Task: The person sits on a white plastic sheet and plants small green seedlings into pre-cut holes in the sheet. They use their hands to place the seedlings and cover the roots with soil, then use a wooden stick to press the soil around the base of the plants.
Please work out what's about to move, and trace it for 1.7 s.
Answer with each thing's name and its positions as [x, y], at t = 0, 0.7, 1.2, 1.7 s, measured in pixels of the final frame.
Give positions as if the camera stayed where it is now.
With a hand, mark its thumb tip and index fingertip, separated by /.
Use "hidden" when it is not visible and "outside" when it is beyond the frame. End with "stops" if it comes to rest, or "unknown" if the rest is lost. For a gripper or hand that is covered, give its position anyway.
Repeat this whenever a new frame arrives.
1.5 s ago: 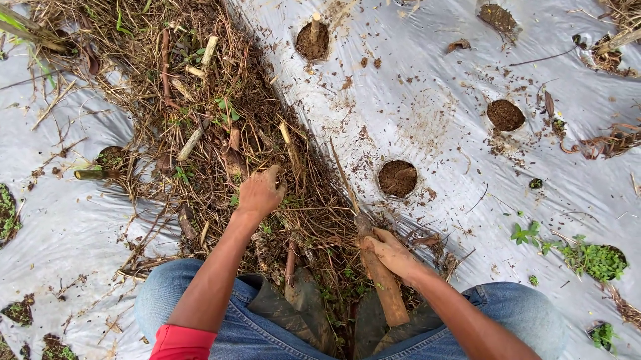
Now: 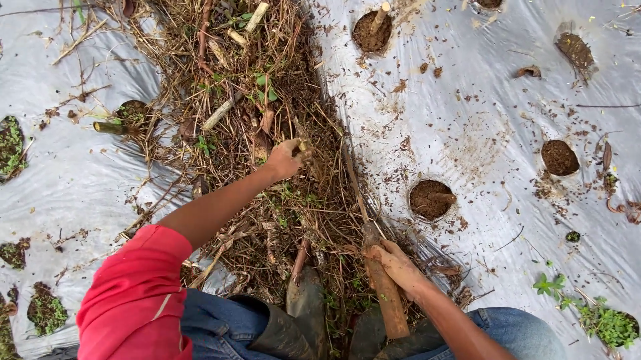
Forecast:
machete with wooden handle: [372, 238] [346, 249] [347, 250] [344, 262]
short brown stem cutting: [303, 148] [284, 187] stops
left hand: [306, 155]/[307, 145] [282, 184]/[273, 169] [280, 181]/[282, 171] [271, 180]/[272, 173]
right hand: [370, 251]/[376, 238] [342, 271]/[346, 269] [340, 273]/[344, 269] [340, 282]/[343, 281]

